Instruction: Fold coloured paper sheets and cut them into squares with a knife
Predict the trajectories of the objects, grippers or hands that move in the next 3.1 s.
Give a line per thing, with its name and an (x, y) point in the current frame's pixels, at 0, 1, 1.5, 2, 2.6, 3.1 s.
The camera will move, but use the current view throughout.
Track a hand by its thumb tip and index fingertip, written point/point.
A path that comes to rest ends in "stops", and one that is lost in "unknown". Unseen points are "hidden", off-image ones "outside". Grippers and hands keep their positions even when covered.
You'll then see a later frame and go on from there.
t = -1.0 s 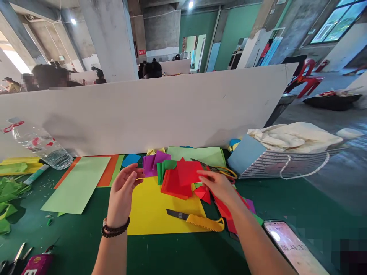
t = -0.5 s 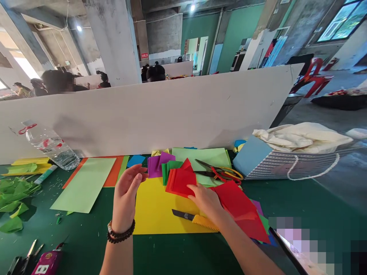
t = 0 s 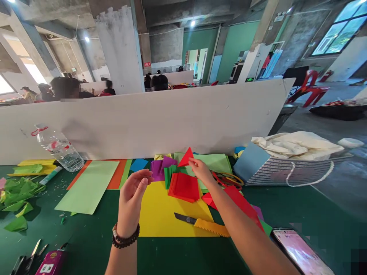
yellow utility knife: (202, 225) (202, 225) (202, 225) (202, 225) (202, 225) (196, 233)
red folded paper triangle: (186, 158) (187, 196) (191, 186) stops
left hand: (146, 179)/(150, 173) (175, 195)/(172, 189) (140, 189)/(137, 184) (136, 177)/(137, 175) outside/(173, 258) outside/(192, 262)
right hand: (187, 161)/(189, 157) (187, 198)/(188, 187) (204, 189)/(209, 179) (211, 167)/(207, 164) (206, 232)/(228, 227) (198, 241)/(212, 240)

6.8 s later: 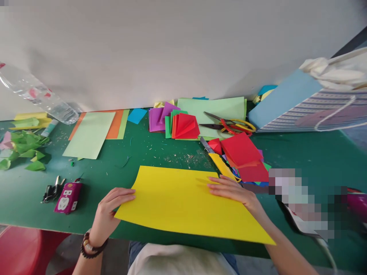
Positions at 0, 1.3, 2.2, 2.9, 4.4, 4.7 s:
large yellow paper sheet: (186, 202) (181, 207) (180, 195) stops
left hand: (129, 203)/(137, 200) (138, 223)/(139, 213) (162, 210)/(178, 204) (163, 215)/(178, 204) (168, 214)/(179, 207) (168, 216)/(179, 208)
right hand: (225, 195)/(208, 194) (226, 223)/(226, 203) (210, 193)/(222, 181) (209, 209)/(201, 193) (190, 203)/(189, 189) unknown

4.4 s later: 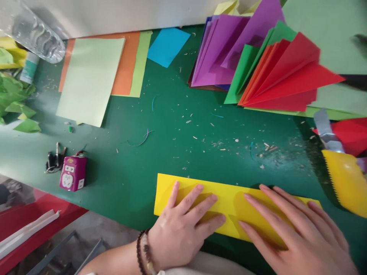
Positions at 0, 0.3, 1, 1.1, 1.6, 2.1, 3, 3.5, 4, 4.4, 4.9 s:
large yellow paper sheet: (236, 210) (235, 212) (236, 212) (235, 212) (228, 206) (227, 203) (221, 199) stops
left hand: (205, 227)/(224, 220) (204, 228)/(224, 221) (203, 227)/(224, 220) (203, 226)/(223, 220) (199, 219)/(224, 214) (199, 216)/(225, 211) (191, 209)/(223, 208) stops

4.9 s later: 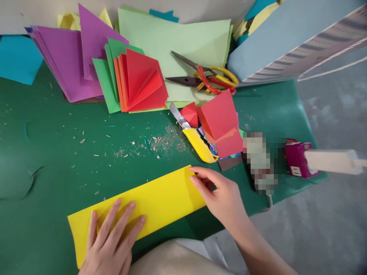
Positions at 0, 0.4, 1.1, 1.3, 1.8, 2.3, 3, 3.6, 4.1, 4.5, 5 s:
large yellow paper sheet: (140, 211) (140, 211) (145, 210) (145, 210) (151, 213) (154, 215) (140, 212) (142, 212) (142, 211) (143, 212) (148, 214)
left hand: (120, 241)/(145, 220) (121, 240)/(145, 220) (127, 242)/(146, 221) (125, 244)/(145, 222) (123, 252)/(146, 225) (130, 256)/(144, 229) (129, 242)/(145, 219) (135, 245)/(146, 221) (135, 243)/(145, 219) (128, 237)/(144, 212) (129, 244)/(143, 217)
right hand: (194, 178)/(189, 170) (194, 178)/(190, 171) (194, 180)/(190, 172) (193, 180)/(190, 173) (193, 187)/(192, 174) (189, 189)/(189, 176) (193, 179)/(189, 172) (194, 179)/(189, 173) (194, 178)/(189, 172) (194, 180)/(188, 171) (192, 183)/(187, 172)

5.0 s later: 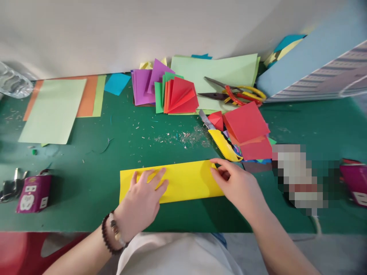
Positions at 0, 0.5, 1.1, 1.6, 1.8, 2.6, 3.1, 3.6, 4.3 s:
right hand: (213, 169)/(210, 163) (202, 177)/(200, 172) (168, 200)/(170, 206) (177, 201)/(178, 208) (187, 201)/(187, 208) (217, 198)/(216, 205) (237, 197)/(237, 203) (186, 200)/(187, 207) (157, 204)/(156, 208)

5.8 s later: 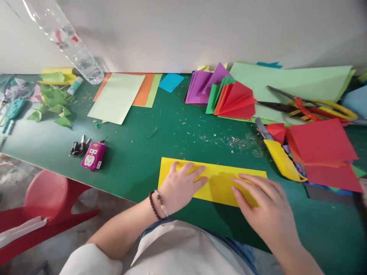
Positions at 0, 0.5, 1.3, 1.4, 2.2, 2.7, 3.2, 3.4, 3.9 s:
large yellow paper sheet: (212, 183) (215, 185) (225, 183) (227, 178) (215, 186) stops
left hand: (194, 182)/(207, 179) (171, 169)/(175, 158) (174, 164)/(172, 156) (174, 164)/(172, 157) (191, 181)/(198, 176) (202, 166)/(203, 170) (202, 163)/(204, 168) (200, 163)/(203, 169) (197, 162)/(201, 167)
right hand: (235, 188)/(234, 180) (223, 177)/(221, 167) (239, 172)/(237, 174) unknown

